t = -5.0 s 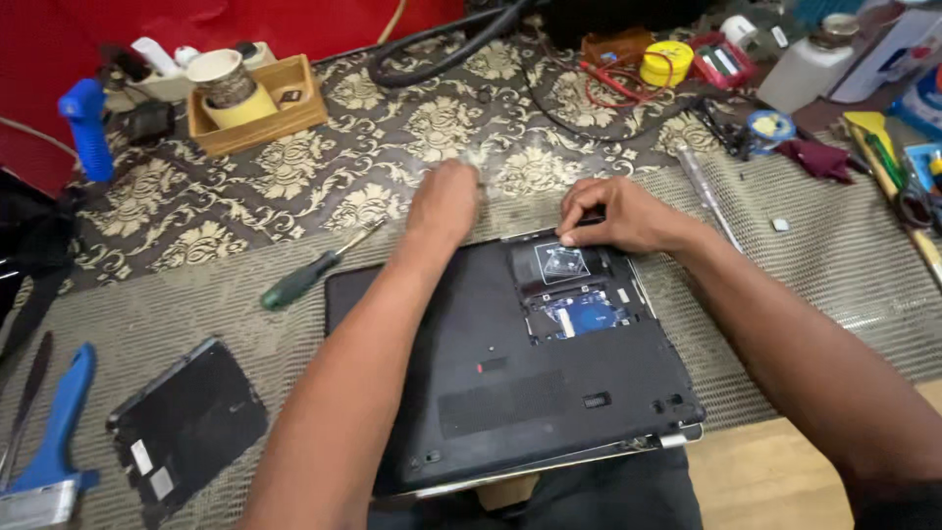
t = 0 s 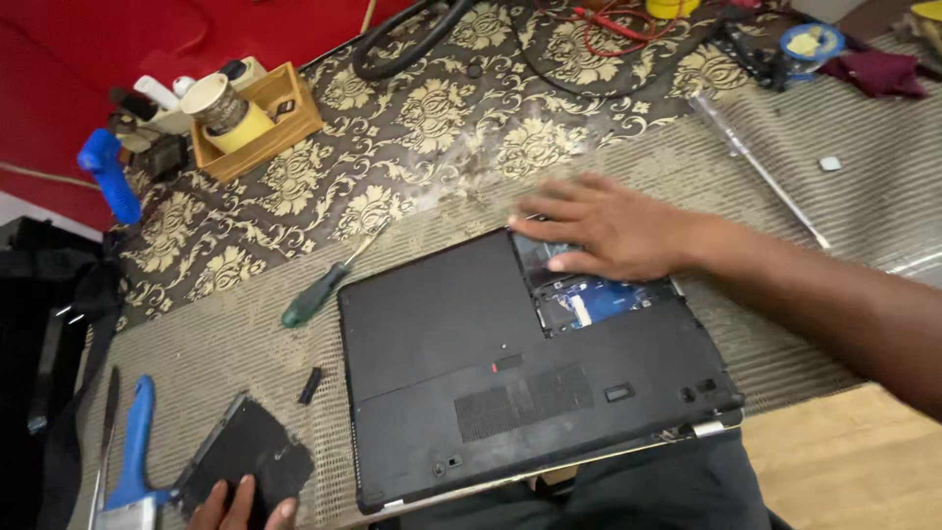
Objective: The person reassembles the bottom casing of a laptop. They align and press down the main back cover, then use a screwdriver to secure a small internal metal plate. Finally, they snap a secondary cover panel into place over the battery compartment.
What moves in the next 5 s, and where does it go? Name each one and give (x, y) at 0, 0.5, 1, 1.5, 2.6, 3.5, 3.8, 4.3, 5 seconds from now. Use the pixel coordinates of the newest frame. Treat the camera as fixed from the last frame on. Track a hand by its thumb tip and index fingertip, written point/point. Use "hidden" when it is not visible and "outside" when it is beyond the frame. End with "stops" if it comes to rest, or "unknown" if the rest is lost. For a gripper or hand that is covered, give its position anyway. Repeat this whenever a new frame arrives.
small black laptop cover panel: (244, 464) (252, 445) (267, 408) (592, 257) (546, 212) (596, 257) (604, 256) (598, 253) (596, 244)
right hand: (554, 267)/(512, 220) (608, 144)/(554, 146) (602, 150)/(570, 147) (601, 197)/(590, 179) (599, 168)/(575, 102) (559, 212)/(544, 185) (546, 195)/(534, 175) (558, 209)/(558, 190) (563, 214)/(558, 201)

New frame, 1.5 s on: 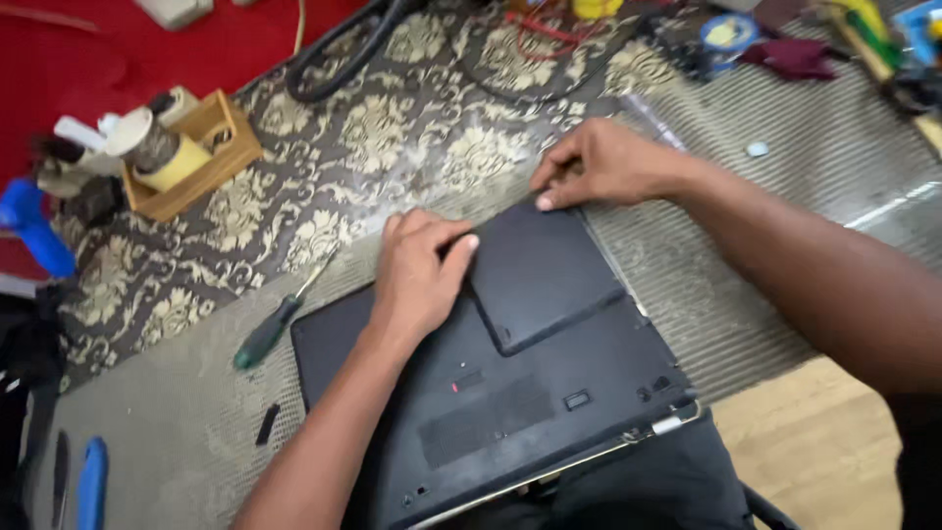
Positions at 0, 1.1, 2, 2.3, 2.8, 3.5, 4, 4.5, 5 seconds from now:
small black laptop cover panel: (540, 274) (490, 234) (544, 275) (548, 274) (542, 271) (539, 263) (543, 276) (549, 288) (546, 277)
left hand: (471, 247)/(469, 230) (420, 229)/(413, 218) (507, 330)/(496, 288) (527, 336)/(523, 279) (537, 346)/(522, 290) (574, 319)/(566, 290) (583, 328)/(574, 318) (543, 301)/(537, 276) (501, 313)/(467, 239)
right hand: (542, 215)/(531, 196) (532, 190)/(504, 125) (504, 231)/(488, 205) (488, 217)/(475, 197) (503, 229)/(503, 208) (508, 234)/(502, 221) (506, 242)/(508, 224) (511, 247)/(499, 223) (507, 308)/(488, 227)

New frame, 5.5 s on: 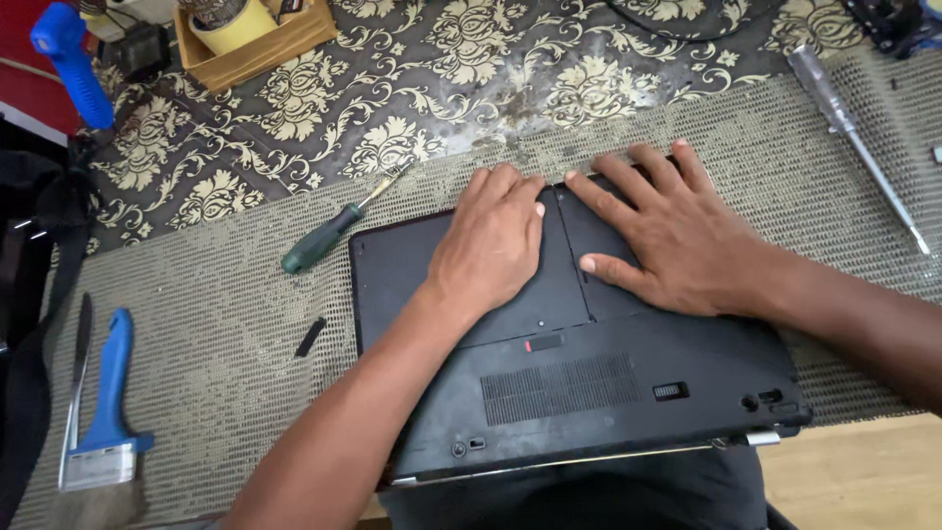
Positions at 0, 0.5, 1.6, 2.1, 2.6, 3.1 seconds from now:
left hand: (542, 214)/(543, 183) (544, 214)/(550, 187) (590, 294)/(577, 233) (625, 469)/(628, 387) (624, 470)/(634, 399) (618, 487)/(618, 419)
right hand: (584, 272)/(571, 183) (597, 246)/(572, 179) (641, 295)/(622, 206) (707, 467)/(712, 336) (710, 462)/(718, 342) (728, 462)/(732, 354)

